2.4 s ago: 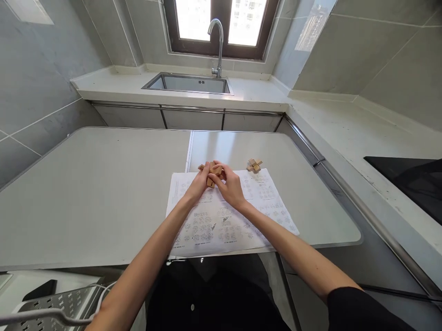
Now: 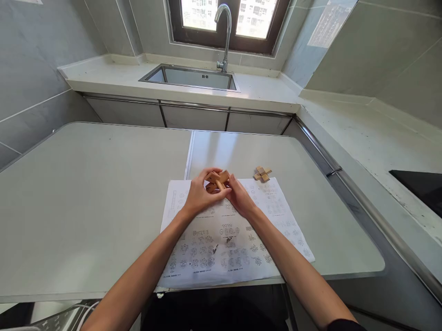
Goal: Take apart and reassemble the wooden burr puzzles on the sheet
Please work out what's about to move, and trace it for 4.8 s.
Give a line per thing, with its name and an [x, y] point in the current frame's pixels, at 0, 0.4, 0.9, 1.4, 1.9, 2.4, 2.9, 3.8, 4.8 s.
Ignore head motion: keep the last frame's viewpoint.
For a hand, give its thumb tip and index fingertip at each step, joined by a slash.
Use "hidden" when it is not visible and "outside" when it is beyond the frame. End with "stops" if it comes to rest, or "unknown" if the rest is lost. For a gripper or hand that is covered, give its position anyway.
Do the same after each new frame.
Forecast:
left hand: [228, 190]/[222, 173] [231, 197]/[223, 172] [232, 198]/[227, 175] [230, 196]/[229, 178] [218, 175]/[221, 170] [220, 179]/[219, 181] [218, 177]/[216, 177] [224, 182]/[220, 174] [213, 171]/[217, 171]

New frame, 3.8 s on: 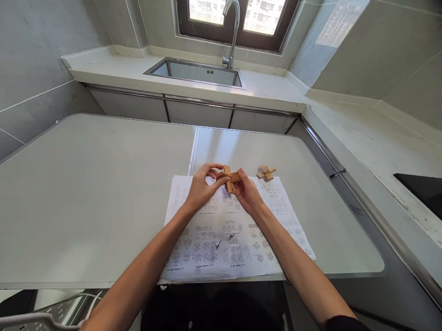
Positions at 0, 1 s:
left hand: [229, 178]/[225, 170] [219, 167]/[222, 168]
right hand: [240, 168]/[227, 177] [225, 180]/[222, 181]

